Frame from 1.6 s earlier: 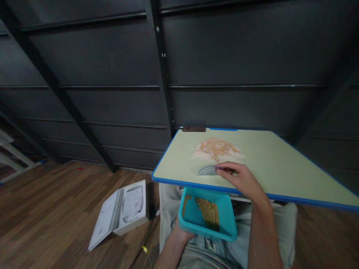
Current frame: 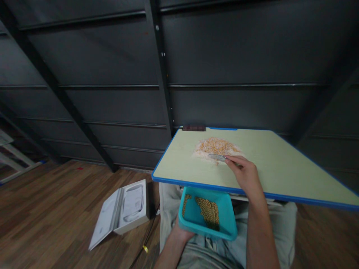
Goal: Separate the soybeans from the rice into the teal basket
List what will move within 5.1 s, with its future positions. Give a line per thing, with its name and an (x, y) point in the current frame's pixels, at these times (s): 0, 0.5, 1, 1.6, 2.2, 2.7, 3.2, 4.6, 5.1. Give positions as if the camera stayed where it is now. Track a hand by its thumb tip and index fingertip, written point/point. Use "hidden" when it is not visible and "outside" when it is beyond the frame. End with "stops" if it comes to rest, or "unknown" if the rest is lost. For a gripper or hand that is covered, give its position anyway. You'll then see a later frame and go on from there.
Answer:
clear plastic protractor: (218, 158) (215, 159) (215, 159) (213, 161) (211, 163) (208, 170) (209, 169) (219, 157) (216, 160)
right hand: (226, 160)/(222, 158) (225, 161)/(221, 159) (225, 161)/(220, 159) (223, 162)/(219, 160) (221, 164)/(218, 162) (217, 172)/(215, 171) (217, 170)/(216, 170) (228, 159)/(227, 157) (224, 161)/(223, 160)

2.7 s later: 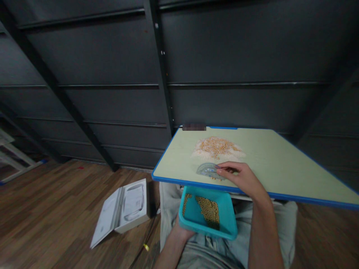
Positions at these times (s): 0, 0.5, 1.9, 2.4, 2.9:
clear plastic protractor: (208, 170) (209, 169) (219, 157) stops
right hand: (217, 171)/(215, 170) (217, 169)/(216, 169) (228, 158)/(227, 156) (224, 160)/(223, 159) (227, 158)/(226, 158)

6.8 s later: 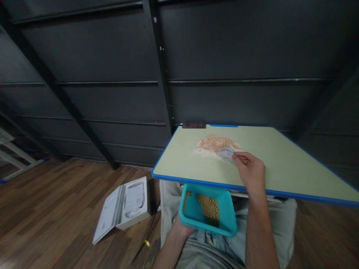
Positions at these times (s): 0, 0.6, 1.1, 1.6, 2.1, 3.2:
clear plastic protractor: (227, 152) (225, 153) (222, 155) (222, 154) (219, 156) (217, 156)
right hand: (233, 155)/(233, 156) (231, 156)/(230, 154) (229, 155)/(228, 154) (230, 156)/(228, 154) (227, 157)/(226, 155) (226, 158)/(224, 156)

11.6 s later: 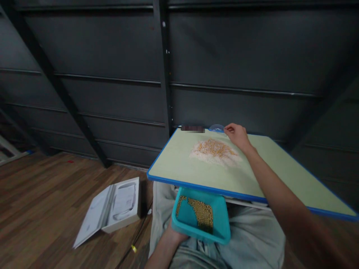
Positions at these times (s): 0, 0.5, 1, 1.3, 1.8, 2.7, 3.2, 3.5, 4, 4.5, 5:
clear plastic protractor: (218, 129) (206, 136) (207, 138) (211, 141) (213, 144) (211, 148) (210, 148) (208, 149) stops
pile of yellow soybeans: (214, 148) (214, 148) (212, 148) (212, 150) (213, 152) (214, 156) (214, 157) stops
left hand: (190, 202)/(195, 209) (192, 201)/(196, 210) (191, 201)/(198, 202) (190, 204)/(195, 209) (192, 203)/(199, 205) (188, 202)/(196, 208) (189, 204)/(195, 204) (188, 201)/(197, 204) (192, 205)/(198, 207) (190, 207)/(195, 204) (190, 207)/(196, 204)
right hand: (223, 130)/(223, 130) (212, 135)/(211, 136) (214, 137)/(213, 139) (217, 141)/(216, 142) (220, 145)/(219, 146) (218, 150)/(217, 149) (216, 151)/(216, 151) (214, 152)/(214, 151) (213, 150)/(211, 150) (213, 151)/(210, 150) (215, 153)/(214, 152)

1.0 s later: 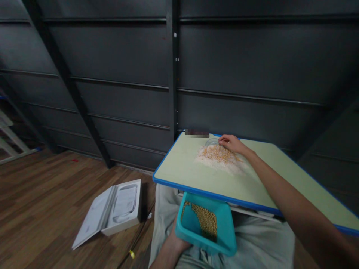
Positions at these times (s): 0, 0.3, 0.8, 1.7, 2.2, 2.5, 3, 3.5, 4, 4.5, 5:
clear plastic protractor: (213, 143) (216, 147) (219, 149) (217, 153) (216, 153) (214, 154) (212, 155) (212, 155) (212, 156) (211, 158) (210, 160)
pile of yellow soybeans: (218, 153) (218, 155) (218, 158) (220, 161) (219, 163) (219, 163) (219, 164) (219, 164) (218, 165) (217, 166) (216, 168)
left hand: (196, 207)/(204, 208) (195, 210)/(200, 216) (196, 209)/(204, 211) (192, 208)/(201, 214) (193, 210)/(200, 210) (192, 207)/(202, 210) (196, 211)/(203, 214) (194, 213)/(200, 210) stops
right hand: (220, 143)/(219, 144) (223, 146)/(222, 148) (226, 151)/(225, 152) (224, 156)/(223, 155) (222, 157)/(222, 157) (220, 158)/(220, 157) (219, 156)/(217, 156) (219, 156)/(216, 156) (221, 158)/(220, 158) (220, 161)/(220, 159) (220, 163)/(219, 161)

